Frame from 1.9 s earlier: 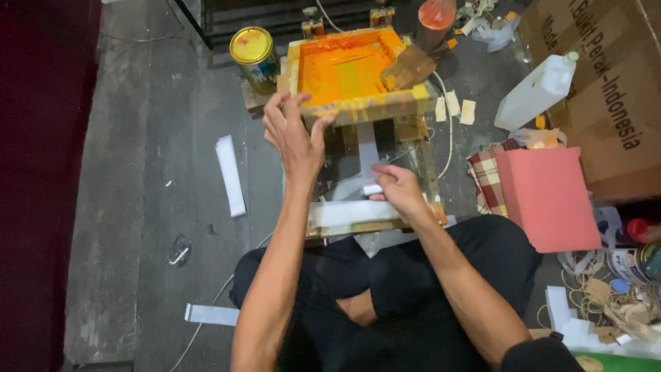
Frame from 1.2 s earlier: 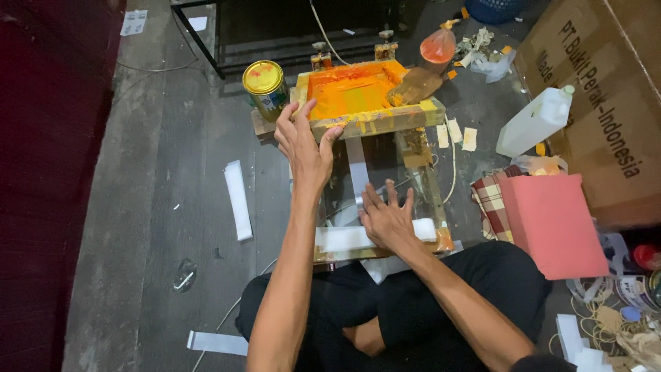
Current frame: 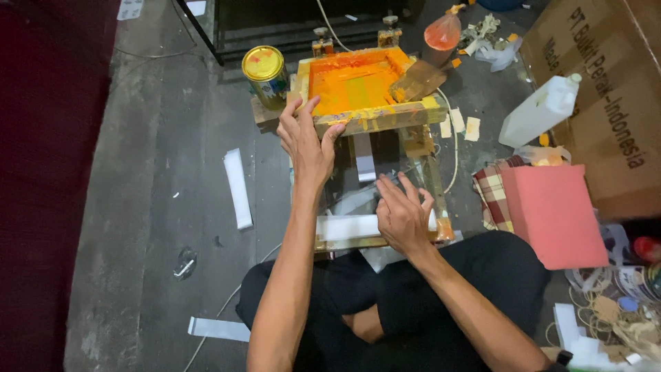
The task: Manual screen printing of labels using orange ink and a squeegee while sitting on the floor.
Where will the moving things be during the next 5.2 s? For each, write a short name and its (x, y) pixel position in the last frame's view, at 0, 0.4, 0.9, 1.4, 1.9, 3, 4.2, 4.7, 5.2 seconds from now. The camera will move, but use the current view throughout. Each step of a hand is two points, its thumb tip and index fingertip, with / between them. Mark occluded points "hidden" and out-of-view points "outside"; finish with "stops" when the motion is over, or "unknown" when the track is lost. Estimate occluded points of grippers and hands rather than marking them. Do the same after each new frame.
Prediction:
wooden screen printing frame with orange ink: (362, 90) (361, 113) (365, 121) (356, 119) stops
brown wooden squeegee: (418, 82) (418, 82) (418, 82) (382, 124) (355, 82) (361, 143) (360, 172) (355, 103) (355, 122)
left hand: (343, 121)/(319, 94) (350, 175)/(334, 154) (345, 192)/(338, 167) (361, 153)/(349, 117) (338, 109)/(342, 98) (343, 162)/(354, 151) (338, 176)/(348, 170) (336, 130)/(347, 118) (338, 151)/(347, 136)
right hand: (383, 199)/(375, 181) (393, 213)/(385, 199) (406, 195)/(398, 178) (390, 146)/(395, 141) (364, 106)/(361, 104) (379, 155)/(376, 159) (375, 173)/(379, 178) (371, 123)/(359, 119) (370, 140)/(360, 141)

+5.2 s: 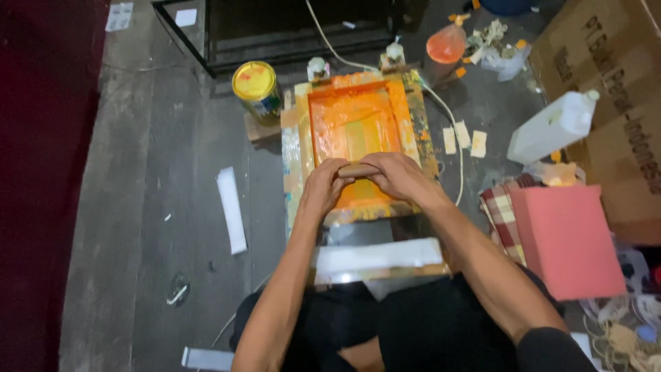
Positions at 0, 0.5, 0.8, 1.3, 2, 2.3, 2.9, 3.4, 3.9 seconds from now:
brown wooden squeegee: (358, 170) (362, 200) (363, 183) (356, 145) (363, 210) (363, 184) (355, 153) (363, 213) (365, 166)
left hand: (341, 180)/(350, 164) (341, 207)/(352, 196) (343, 193)/(353, 180) (341, 151)/(346, 137) (342, 217)/(351, 205) (345, 193)/(354, 182) (340, 161)/(349, 145) (348, 223)/(356, 206) (345, 176)/(355, 158)
right hand: (375, 170)/(365, 171) (378, 210)/(371, 202) (375, 190)/(366, 182) (370, 144)/(357, 134) (374, 219)/(367, 212) (377, 191)/(368, 187) (366, 154)/(356, 147) (382, 218)/(365, 209) (379, 166)/(361, 160)

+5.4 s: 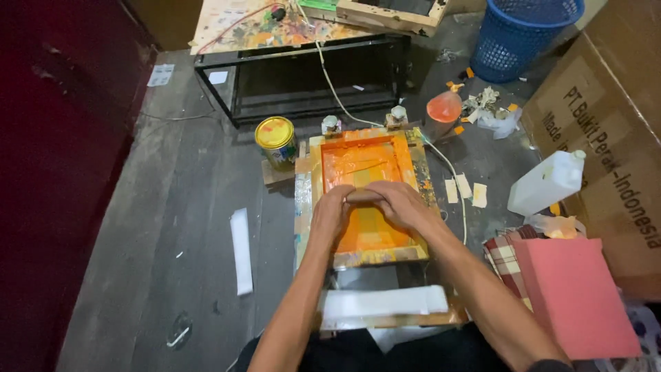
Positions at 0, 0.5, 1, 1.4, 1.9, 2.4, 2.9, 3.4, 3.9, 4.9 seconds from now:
brown wooden squeegee: (365, 196) (360, 191) (364, 245) (364, 213) (360, 185) (364, 243) (367, 244) (361, 180) (361, 220) (359, 185)
left hand: (347, 204)/(355, 190) (345, 198)/(352, 185) (346, 254)/(355, 243) (346, 220)/(356, 209) (347, 190)/(350, 179) (345, 250)/(355, 235) (343, 249)/(354, 235) (344, 187)/(351, 175) (342, 226)/(353, 214) (342, 189)/(349, 178)
right hand: (373, 198)/(366, 191) (373, 195)/(361, 186) (380, 252)/(369, 246) (379, 213)/(365, 209) (374, 187)/(362, 177) (380, 249)/(367, 240) (382, 248)/(370, 236) (371, 183)/(361, 172) (373, 223)/(363, 215) (371, 185)/(361, 176)

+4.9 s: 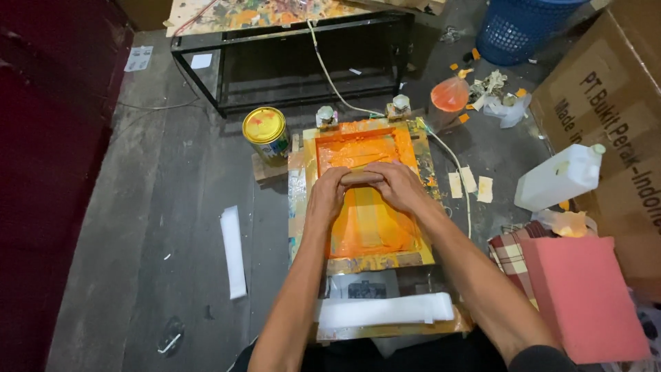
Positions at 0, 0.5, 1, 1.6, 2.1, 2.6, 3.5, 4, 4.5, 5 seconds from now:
brown wooden squeegee: (362, 179) (362, 218) (368, 245) (363, 174) (363, 221) (369, 244) (360, 202) (368, 242) (372, 230) (358, 173)
left hand: (344, 184)/(351, 171) (340, 226)/(355, 212) (346, 252)/(359, 238) (342, 182)/(351, 166) (342, 228)/(352, 214) (347, 252)/(358, 237) (342, 209)/(350, 194) (349, 253)/(355, 237) (331, 214)/(313, 198) (324, 211)/(314, 195)
right hand: (375, 178)/(363, 169) (381, 222)/(366, 211) (386, 252)/(369, 240) (379, 175)/(367, 163) (381, 222)/(368, 210) (391, 252)/(374, 241) (374, 201)/(362, 195) (383, 251)/(374, 241) (384, 232)/(374, 230) (373, 175)/(360, 170)

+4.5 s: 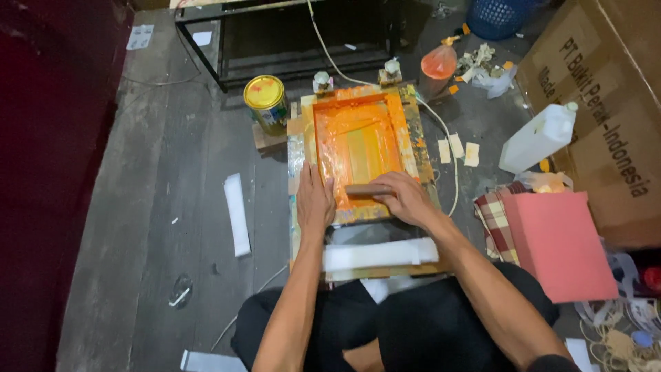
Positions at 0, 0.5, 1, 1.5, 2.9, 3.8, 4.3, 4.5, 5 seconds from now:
brown wooden squeegee: (369, 190) (356, 143) (366, 206) (366, 154) (365, 167) (364, 198) (399, 164) (409, 171) (406, 175)
left hand: (331, 178)/(315, 167) (325, 177)/(316, 164) (321, 181)/(312, 168) (318, 182)/(312, 167) (323, 184)/(318, 169) (320, 177)/(316, 162) stops
right hand: (380, 191)/(371, 190) (370, 145)/(358, 141) (381, 208)/(371, 203) (382, 160)/(370, 151) (385, 173)/(371, 166) (381, 200)/(372, 198) (400, 177)/(408, 186) (408, 178)/(414, 188) (409, 195)/(429, 177)

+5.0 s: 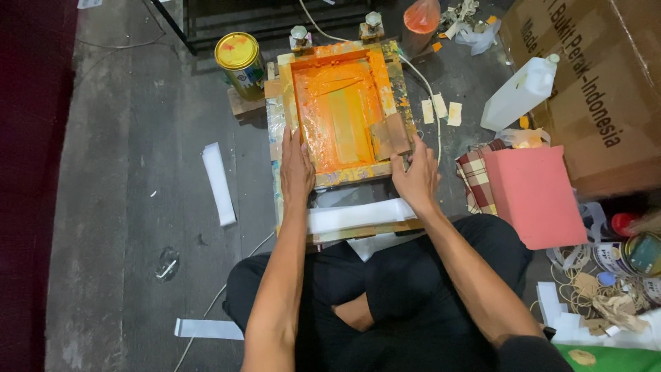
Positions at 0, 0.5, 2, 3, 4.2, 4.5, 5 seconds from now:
wooden screen printing frame with orange ink: (340, 114) (342, 115) (342, 83) (345, 81) (350, 107) stops
white label strip: hidden hidden (349, 148) (332, 156) (281, 183) (210, 143) (222, 186)
left hand: (305, 143)/(299, 129) (330, 192)/(308, 150) (311, 112)/(269, 73) (314, 121)/(283, 82) (264, 160)/(263, 152) (189, 157)/(193, 149) (215, 186)/(206, 180)
right hand: (394, 158)/(414, 138) (380, 179)/(387, 173) (357, 186)/(356, 180) (358, 189)/(359, 182) (299, 165)/(310, 181) (215, 145)/(207, 133) (228, 185)/(222, 179)

